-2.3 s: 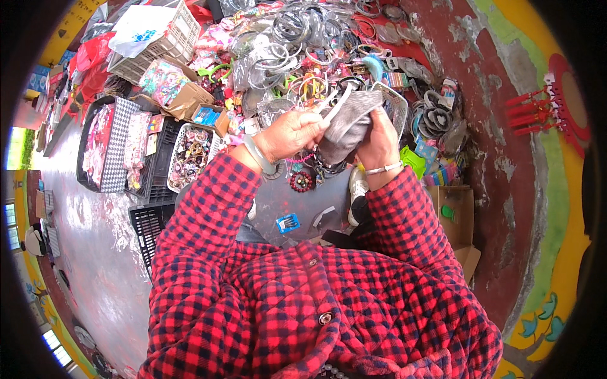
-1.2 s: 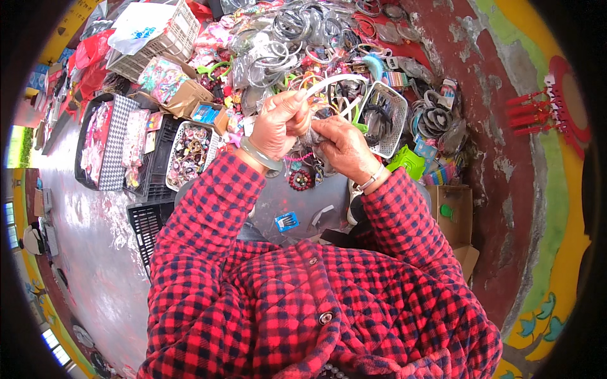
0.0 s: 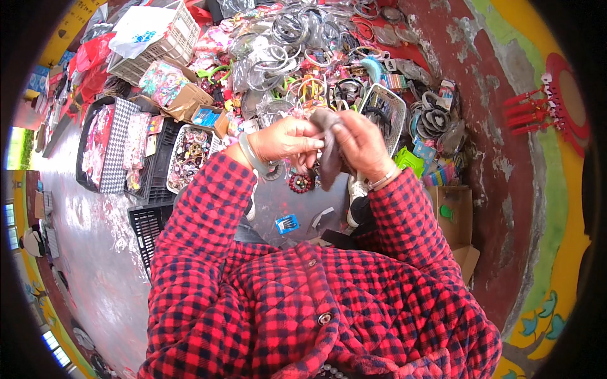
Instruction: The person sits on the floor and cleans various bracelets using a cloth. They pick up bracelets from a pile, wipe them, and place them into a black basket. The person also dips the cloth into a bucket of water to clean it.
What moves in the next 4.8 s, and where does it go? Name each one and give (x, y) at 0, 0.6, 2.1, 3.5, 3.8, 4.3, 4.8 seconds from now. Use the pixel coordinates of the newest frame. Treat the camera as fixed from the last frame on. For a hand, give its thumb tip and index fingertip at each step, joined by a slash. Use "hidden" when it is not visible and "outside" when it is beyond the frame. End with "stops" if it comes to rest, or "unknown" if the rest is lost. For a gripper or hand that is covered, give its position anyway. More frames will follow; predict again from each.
gray cleaning cloth: (328, 147) (329, 161) (324, 163) (361, 129) (368, 116) (346, 96) (320, 122)
pale pink headband with flower: (318, 152) (327, 112) (332, 112) (290, 82) (258, 89) (289, 114) (313, 150)
left hand: (319, 142)/(320, 152) (326, 142)/(330, 148) (315, 149)/(319, 155) (238, 78)/(249, 85) (243, 77)/(254, 77) (272, 86)/(295, 90) (302, 97)/(334, 119)
right hand: (336, 127)/(336, 118) (325, 130)/(340, 138) (319, 139)/(327, 146) (395, 97)/(380, 109) (395, 99)/(379, 94) (356, 103)/(352, 85) (330, 124)/(325, 113)

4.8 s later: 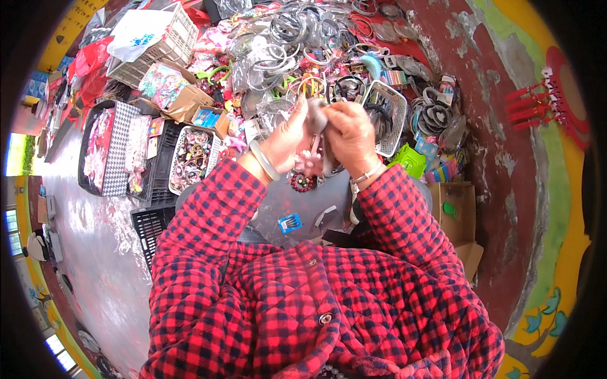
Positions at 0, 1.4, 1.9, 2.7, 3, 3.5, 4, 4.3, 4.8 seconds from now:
gray cleaning cloth: (319, 121) (310, 139) (344, 104) (312, 136) (332, 126) (336, 135) (339, 140) (339, 144) (333, 150)
pale pink headband with flower: (313, 150) (300, 100) (282, 94) (291, 94) (215, 85) (127, 237) (146, 258) (155, 251) (167, 250)
left hand: (300, 96)/(333, 117) (271, 84)/(271, 98) (247, 80)/(248, 91) (257, 74)/(259, 89) (182, 76)/(191, 79) (122, 245)/(124, 242) (147, 268)/(147, 268) (155, 261)/(156, 261) (165, 259)/(166, 259)
right hand: (329, 123)/(323, 112) (319, 146)/(320, 133) (343, 112)/(338, 97) (319, 142)/(322, 133) (335, 131)/(344, 127) (332, 135)/(336, 130) (333, 144)/(335, 137) (333, 147)/(334, 135) (330, 153)/(335, 145)

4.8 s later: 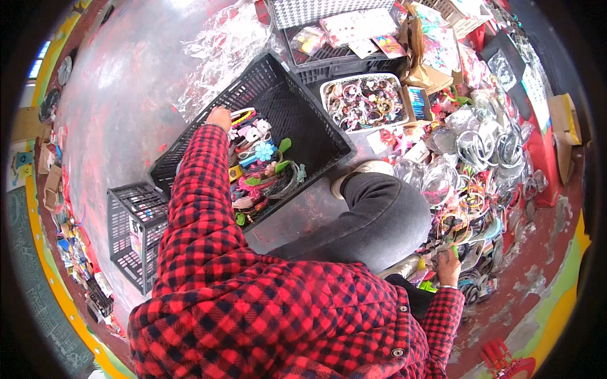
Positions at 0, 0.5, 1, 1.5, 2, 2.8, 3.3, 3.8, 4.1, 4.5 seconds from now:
gray cleaning cloth: (444, 254) (440, 252) (441, 251) (466, 260) (482, 305) (476, 313) (477, 307) (481, 296) (482, 286) (481, 284)
magenta patterned headband: (418, 216) (418, 216) (418, 216) (418, 216) (418, 216) (418, 216) (420, 210) (492, 227) (483, 219) (523, 211)
left hand: (228, 117)/(228, 117) (233, 118)/(231, 119) (223, 116)/(223, 111) (237, 75)/(239, 81) (495, 193)/(484, 186) (397, 208)/(400, 203) (408, 213)/(404, 209) (495, 221)/(495, 218) (489, 207)/(489, 202) (513, 203)/(516, 200)
right hand: (442, 254)/(446, 252) (437, 251)/(441, 250) (443, 250)/(448, 245) (479, 275)/(481, 262) (498, 318)/(504, 302) (494, 319)/(499, 304) (496, 312)/(500, 299) (497, 306)/(499, 293) (496, 296)/(498, 282) (497, 290)/(498, 277)

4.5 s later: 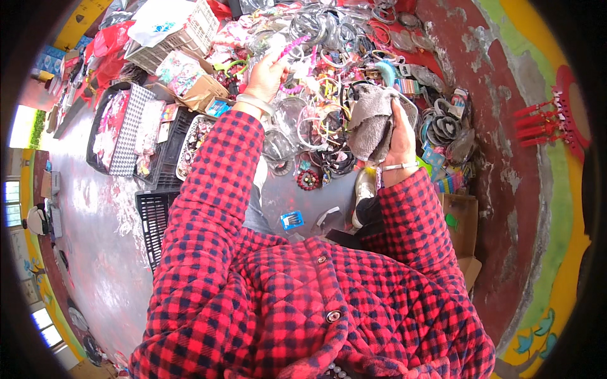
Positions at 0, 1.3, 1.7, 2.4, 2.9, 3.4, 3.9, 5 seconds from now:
gray cleaning cloth: (372, 123) (372, 113) (399, 97) (339, 130) (381, 124) (326, 113) (342, 139) (352, 125)
magenta patterned headband: (296, 47) (311, 92) (334, 86) (329, 147) (306, 85) (318, 113) (326, 137) (328, 123)
left hand: (285, 59)/(290, 52) (300, 74)/(304, 73) (309, 102)/(319, 90) (333, 135)/(332, 144) (268, 93)/(272, 95) (312, 123)/(316, 124) (325, 133)/(331, 136) (316, 120)/(320, 121)
right hand: (394, 101)/(378, 95) (398, 99)/(385, 91) (422, 97)/(415, 81) (339, 125)/(351, 131) (396, 102)/(385, 111) (339, 126)/(336, 101) (347, 121)/(345, 127) (359, 119)/(349, 106)

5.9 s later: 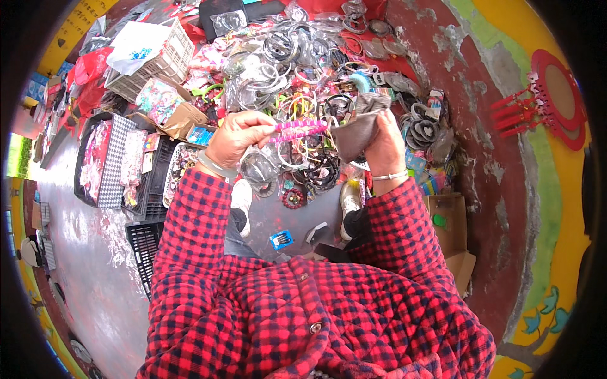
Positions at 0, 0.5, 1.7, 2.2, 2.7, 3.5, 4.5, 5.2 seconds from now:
gray cleaning cloth: (358, 128) (335, 147) (331, 138) (347, 131) (325, 155) (350, 129) (332, 157) (336, 138)
magenta patterned headband: (297, 129) (307, 139) (320, 137) (320, 132) (313, 153) (319, 135) (316, 153) (311, 145)
left hand: (270, 130)/(275, 128) (286, 140)/(292, 139) (308, 151)/(314, 150) (306, 147)/(314, 148) (310, 161)/(311, 160) (302, 143)/(307, 151) (309, 154)/(310, 154) (306, 147)/(309, 148)
right hand: (378, 113)/(373, 101) (341, 133)/(330, 125) (340, 128)/(335, 117) (357, 127)/(355, 108) (329, 138)/(328, 133) (363, 116)/(348, 107) (331, 136)/(325, 137) (344, 127)/(333, 120)

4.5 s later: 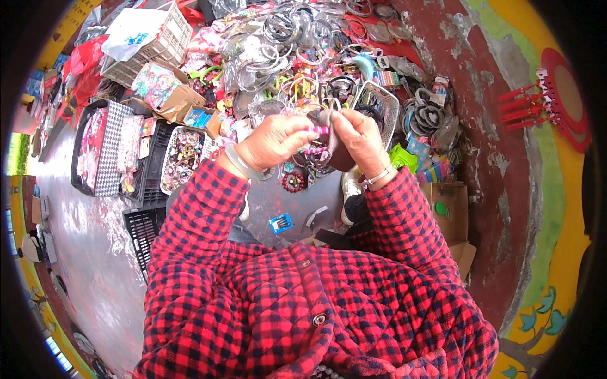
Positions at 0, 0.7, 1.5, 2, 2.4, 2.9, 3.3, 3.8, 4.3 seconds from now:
gray cleaning cloth: (336, 140) (340, 120) (335, 145) (325, 127) (322, 123) (347, 132) (337, 127) (335, 141) (348, 135)
magenta patterned headband: (319, 135) (314, 127) (316, 136) (310, 128) (313, 125) (318, 122) (316, 128) (324, 142) (320, 129)
left hand: (311, 136)/(313, 136) (307, 129)/(311, 130) (315, 142)/(318, 138) (310, 133)/(316, 126) (315, 142)/(313, 138) (308, 127)/(313, 126) (312, 133)/(318, 128) (317, 148)/(319, 143) (315, 134)/(317, 127)
right hand: (334, 118)/(328, 119) (348, 108)/(337, 102) (339, 114)/(333, 121) (325, 124)/(326, 111) (326, 126)/(332, 123) (355, 108)/(350, 100) (333, 125)/(334, 106) (329, 130)/(330, 116) (346, 113)/(347, 104)

